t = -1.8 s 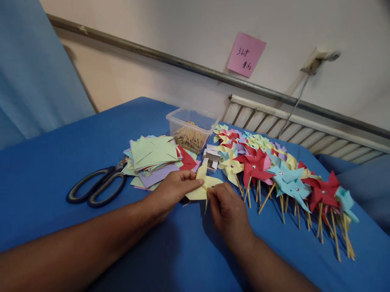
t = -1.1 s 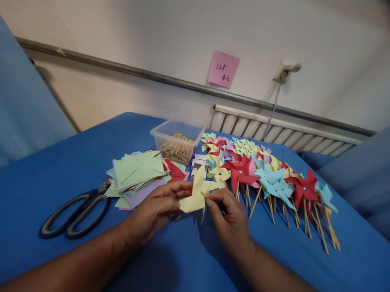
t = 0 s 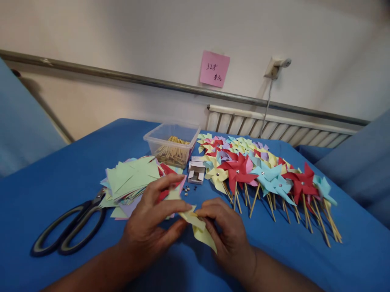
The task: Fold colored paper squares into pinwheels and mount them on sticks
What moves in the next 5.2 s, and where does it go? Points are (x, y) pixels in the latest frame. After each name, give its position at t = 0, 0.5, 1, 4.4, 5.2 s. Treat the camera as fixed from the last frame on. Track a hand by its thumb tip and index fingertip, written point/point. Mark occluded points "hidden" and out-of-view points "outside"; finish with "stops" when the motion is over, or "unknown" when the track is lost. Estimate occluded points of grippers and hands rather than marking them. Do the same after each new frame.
yellow paper pinwheel: (193, 219) (196, 225) (196, 211) (205, 188) (254, 180)
wooden stick: (199, 214) (195, 214) hidden (202, 215) (250, 201)
left hand: (184, 215)/(191, 206) (180, 217)/(191, 223) (195, 214)/(193, 222) (198, 200)/(194, 191) (201, 207)/(197, 205)
right hand: (204, 220)/(195, 219) (206, 233)/(194, 222) (194, 219)/(196, 223) (192, 206)/(198, 196) (249, 191)/(254, 193)

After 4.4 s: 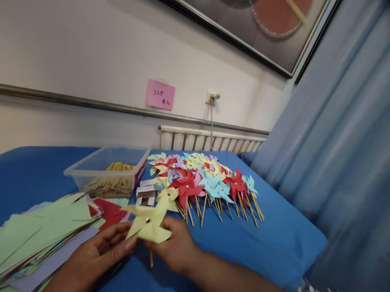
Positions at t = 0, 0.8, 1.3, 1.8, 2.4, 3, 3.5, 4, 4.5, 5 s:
yellow paper pinwheel: (149, 221) (201, 197) (201, 203) stops
wooden stick: (151, 253) (201, 218) (200, 224) stops
light green slit paper square: (40, 230) (40, 230) (40, 230) (40, 230) (54, 227) (61, 222) (58, 221) (112, 229) (137, 226) (136, 231)
left hand: (141, 237)/(140, 228) (146, 244)/(144, 243) (146, 249)/(145, 248) (133, 243)/(133, 241) (69, 221)/(66, 210) (75, 225)/(71, 217) (51, 218)/(54, 216) (99, 241)/(117, 236) (112, 234)/(104, 205) (124, 239)/(125, 224)
right hand: (138, 247)/(147, 232) (201, 208)/(206, 209) (214, 225)/(219, 218) unknown

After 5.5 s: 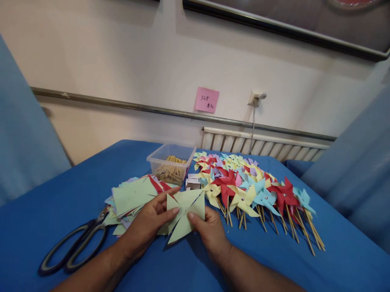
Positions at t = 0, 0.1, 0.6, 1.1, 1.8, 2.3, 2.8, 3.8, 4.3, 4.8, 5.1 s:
light green slit paper square: (185, 212) (183, 212) (184, 212) (178, 205) (180, 212) (182, 204) (175, 202) (181, 208) stops
left hand: (181, 208)/(179, 188) (181, 208)/(177, 185) (181, 205)/(176, 185) (173, 198)/(171, 183) (173, 199)/(177, 185) (183, 206)/(187, 205) (177, 202)/(178, 200) (184, 213)/(188, 204) (187, 218)/(191, 205) (188, 216)/(190, 208) (189, 216)/(189, 214)
right hand: (189, 215)/(184, 209) (189, 215)/(184, 211) (189, 213)/(185, 213) (201, 202)/(193, 214) (191, 211)/(192, 218) (188, 212)/(186, 213) (187, 226)/(185, 205) (189, 217)/(193, 224) (189, 216)/(193, 224) stops

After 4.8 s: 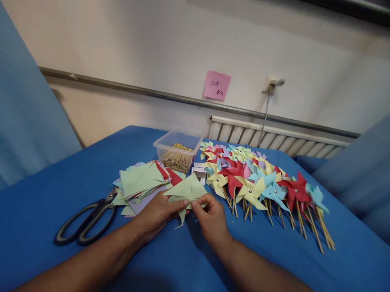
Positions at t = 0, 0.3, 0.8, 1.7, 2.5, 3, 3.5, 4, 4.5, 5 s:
light green slit paper square: (186, 193) (186, 193) (187, 193) (183, 195) (191, 210) (194, 199) (193, 199) (181, 187) (180, 188) (182, 191)
left hand: (193, 202)/(195, 195) (194, 202)/(194, 200) (193, 200)/(194, 201) (187, 198)/(186, 205) (193, 210)/(196, 208) (195, 202)/(198, 197) (197, 202)/(198, 203) (184, 188)/(186, 191) (183, 190)/(184, 192) (186, 191)/(186, 194)
right hand: (192, 202)/(196, 209) (193, 200)/(197, 208) (193, 199)/(196, 207) (200, 195)/(202, 191) (188, 208)/(195, 199) (196, 197)/(201, 193) (194, 197)/(199, 192) (198, 202)/(201, 192) (191, 217)/(193, 190) (196, 213)/(186, 202)

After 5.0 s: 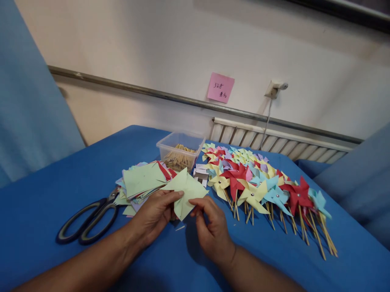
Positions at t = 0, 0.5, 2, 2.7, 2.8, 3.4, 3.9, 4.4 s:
light green slit paper square: (185, 191) (187, 191) (190, 196) (189, 196) (186, 196) (193, 213) (199, 203) (198, 202)
left hand: (189, 192)/(189, 195) (190, 196)/(192, 194) (194, 203)/(188, 207) (192, 204)/(192, 205) (191, 203)/(194, 201) (193, 219)/(201, 212) (197, 205)/(195, 202) (197, 202)/(197, 201)
right hand: (198, 214)/(188, 204) (192, 214)/(188, 212) (195, 205)/(199, 212) (193, 205)/(199, 203) (200, 200)/(207, 192) (190, 213)/(198, 199) (197, 202)/(203, 194) (198, 200)/(202, 192)

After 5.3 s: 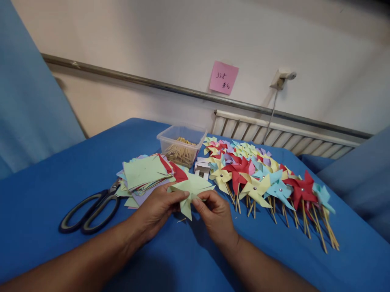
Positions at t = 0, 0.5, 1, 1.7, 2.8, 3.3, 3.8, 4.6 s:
light green slit paper square: (191, 191) (192, 192) (192, 192) (192, 192) (195, 204) (199, 195) (195, 196) (190, 191)
left hand: (192, 193)/(191, 190) (196, 196)/(198, 191) (196, 196)/(197, 192) (196, 197)/(194, 194) (196, 205)/(192, 198) (198, 195)/(199, 190) (198, 194)/(198, 190) (191, 192)/(191, 186)
right hand: (194, 201)/(195, 204) (195, 199)/(201, 206) (194, 199)/(200, 206) (192, 200)/(199, 206) (193, 202)/(199, 190) (202, 191)/(210, 183) (200, 193)/(207, 183) (194, 202)/(194, 206)

